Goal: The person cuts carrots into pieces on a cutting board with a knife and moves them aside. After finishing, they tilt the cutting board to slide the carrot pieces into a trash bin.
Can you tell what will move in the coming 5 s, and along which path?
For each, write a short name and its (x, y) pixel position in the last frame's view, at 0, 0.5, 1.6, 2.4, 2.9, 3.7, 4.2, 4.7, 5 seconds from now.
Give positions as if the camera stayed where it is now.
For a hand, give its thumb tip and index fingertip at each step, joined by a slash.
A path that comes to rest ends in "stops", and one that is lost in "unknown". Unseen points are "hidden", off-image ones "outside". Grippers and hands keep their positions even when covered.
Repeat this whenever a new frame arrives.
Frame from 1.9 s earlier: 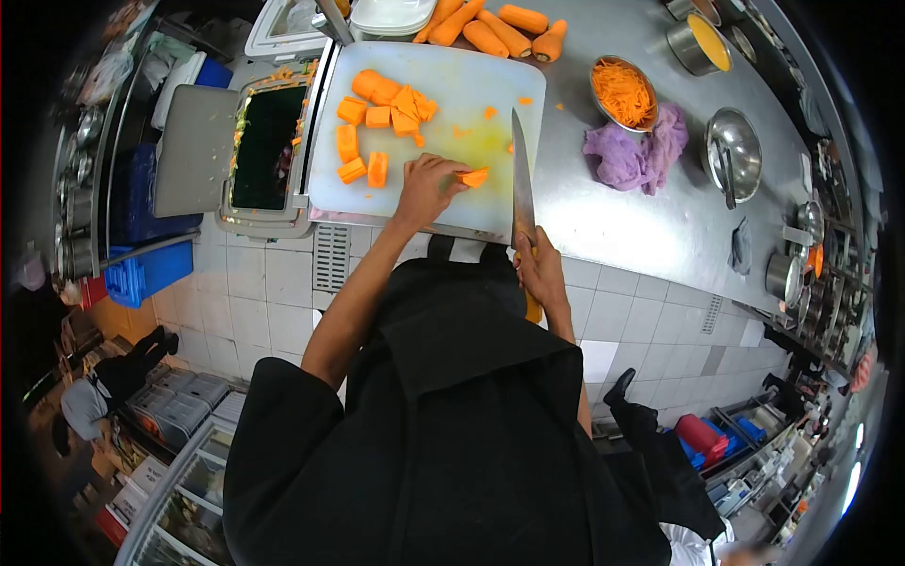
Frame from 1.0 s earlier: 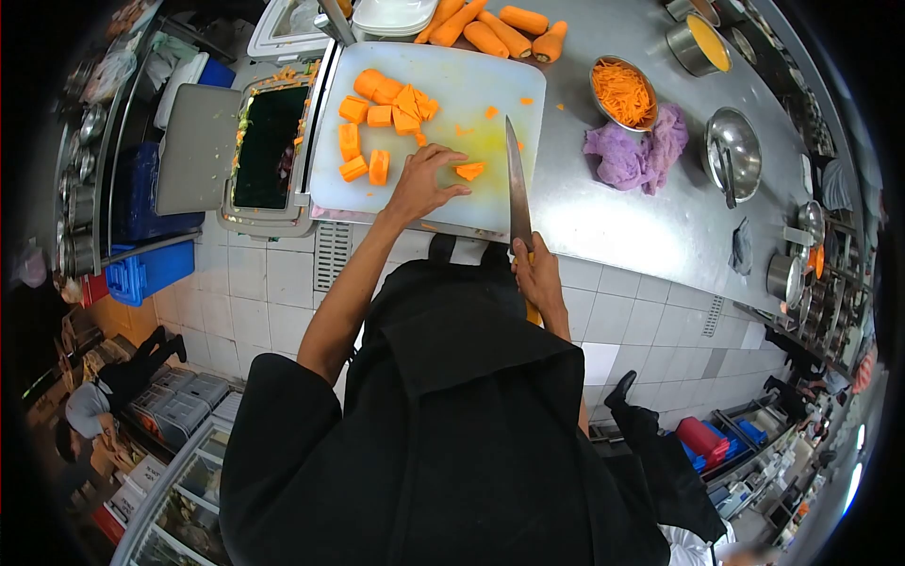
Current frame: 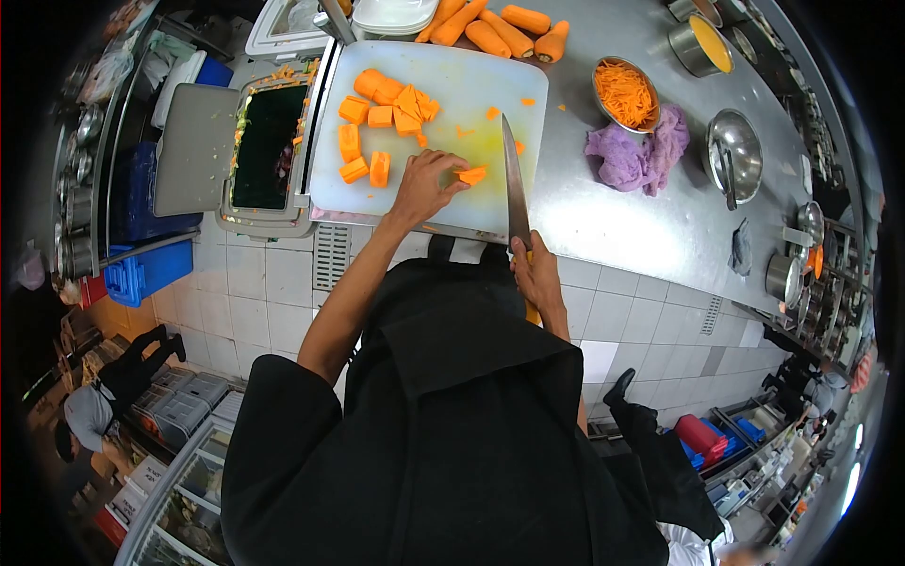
chef's knife with yellow handle: (518, 214) (501, 200) (488, 201) (489, 202) (488, 198) (496, 194) (495, 200) (494, 198) (492, 193)
left hand: (466, 183)/(465, 164) (463, 197)/(475, 189) (471, 185)/(475, 169) (471, 184)/(477, 168) (469, 182)/(475, 166) (466, 179)/(468, 164) unknown
right hand: (512, 235)/(519, 241) (505, 233)/(513, 232) (494, 233)/(501, 233) (494, 240)/(502, 233) (494, 234)/(500, 230) (497, 217)/(507, 218) (497, 219)/(506, 228) (495, 218)/(505, 228) (490, 206)/(500, 215)

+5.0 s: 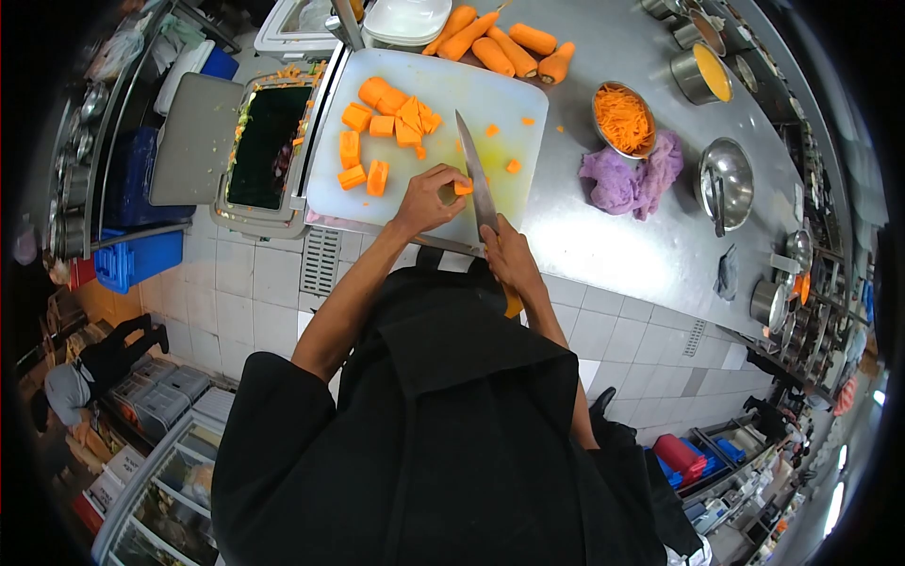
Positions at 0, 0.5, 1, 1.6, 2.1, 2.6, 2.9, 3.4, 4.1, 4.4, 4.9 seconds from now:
chef's knife with yellow handle: (485, 209) (519, 212) (491, 226) (479, 226) (478, 225) (475, 221) (494, 224) (515, 223) (500, 223) stops
small carrot wedge: (464, 188) (468, 196) (462, 192) (457, 195) (456, 194) (456, 193) (458, 191) (453, 186) (447, 180) (426, 95) (398, 12)
left hand: (462, 191)/(465, 178) (465, 214)/(474, 171) (459, 195)/(463, 181) (455, 198)/(455, 185) (454, 197)/(454, 184) (454, 197)/(454, 183) (451, 197)/(450, 183) (490, 153)/(487, 132) (435, 182)/(435, 161) (409, 93)/(415, 83) (436, 130)/(435, 119)
right hand: (482, 222)/(492, 231) (511, 225)/(516, 235) (485, 245)/(486, 253) (478, 249)/(486, 259) (479, 246)/(484, 255) (477, 238)/(484, 247) (487, 238)/(484, 239) (506, 230)/(505, 232) (493, 239)/(497, 251) stops

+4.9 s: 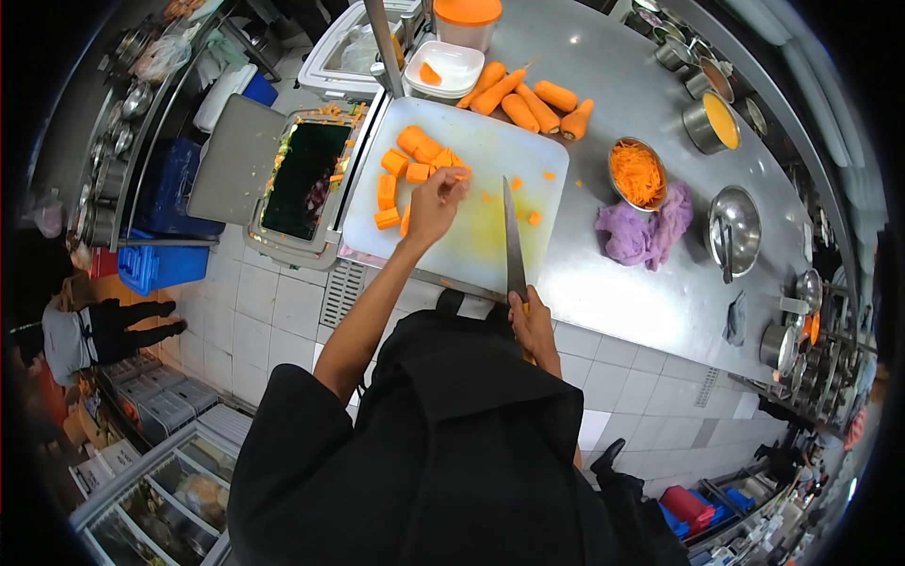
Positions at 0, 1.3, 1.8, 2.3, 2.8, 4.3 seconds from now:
small carrot piece: (460, 170) (480, 130) (456, 51) (457, 49) hidden hidden
notched carrot piece: (441, 158) hidden hidden (481, 161) (474, 240) (489, 238)
left hand: (466, 180)/(466, 170) (488, 134)/(484, 126) (469, 49)/(462, 41) (487, 175)/(489, 152) (467, 253)/(460, 236) (486, 244)/(482, 227)

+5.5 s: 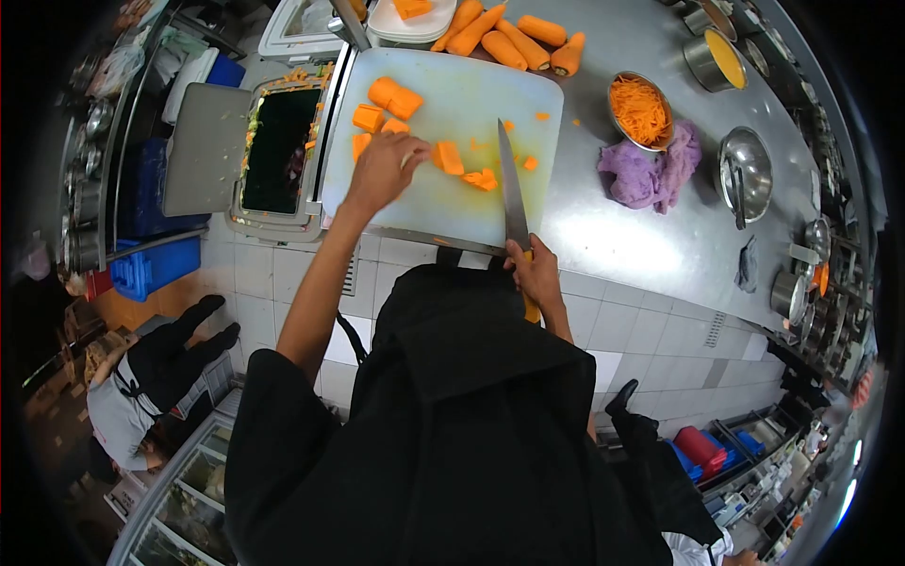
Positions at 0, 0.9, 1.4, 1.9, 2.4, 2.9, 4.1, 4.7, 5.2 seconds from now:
triangular carrot wedge: (447, 157) (469, 216) (482, 201) stops
left hand: (425, 155)/(426, 143) (483, 215)/(464, 204) (476, 208)/(473, 184) (476, 176)/(476, 158) (481, 172)/(482, 165) (451, 174)/(446, 162) (470, 201)/(465, 189) stops

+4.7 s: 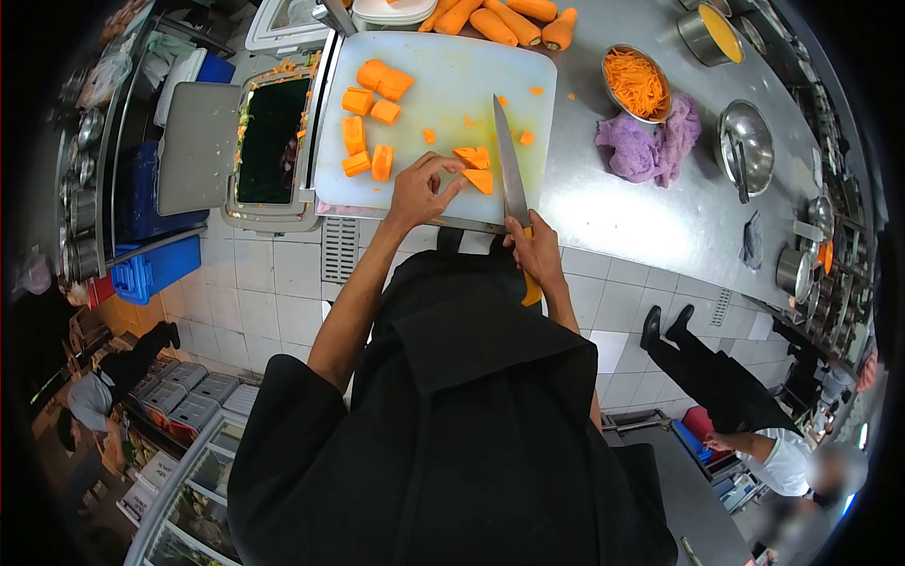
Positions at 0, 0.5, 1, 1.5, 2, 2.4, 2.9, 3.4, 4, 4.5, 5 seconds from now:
left hand: (463, 179)/(461, 164) (466, 181)/(456, 169) (468, 184)/(456, 173) (469, 181)/(459, 170) (468, 181)/(458, 170) (466, 179)/(458, 169) (441, 173)/(447, 159) (432, 168)/(441, 155) (436, 168)/(445, 158) stops

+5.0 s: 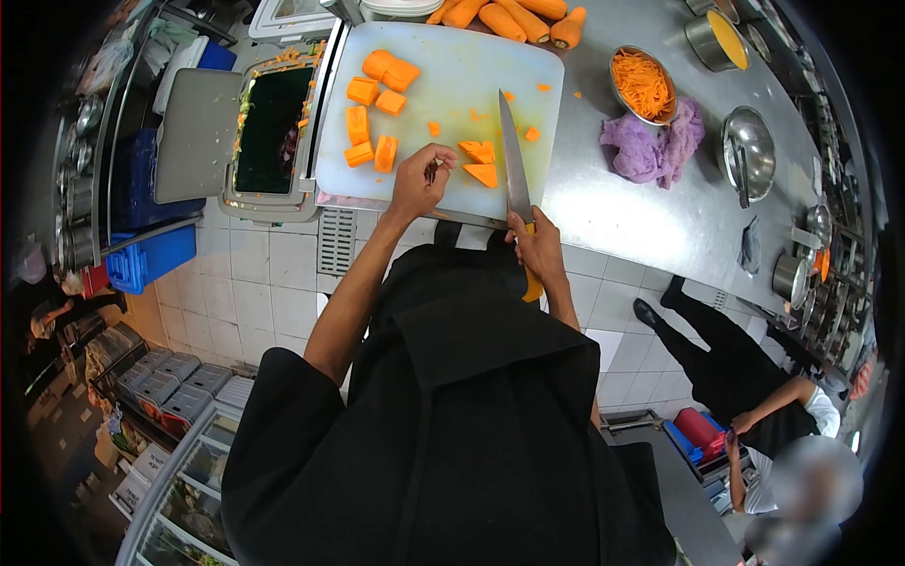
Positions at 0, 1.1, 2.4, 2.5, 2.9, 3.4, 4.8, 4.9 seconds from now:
thick carrot chunk: (402, 75) (402, 75) hidden hidden (412, 80) (429, 93) (423, 69) (422, 69)
left hand: (442, 164)/(453, 155) (457, 165)/(456, 161) (416, 77)/(413, 52) (408, 81)/(413, 54) (392, 84)/(418, 63) (417, 107)/(440, 80) (425, 83)/(422, 59) (425, 83)/(421, 60)

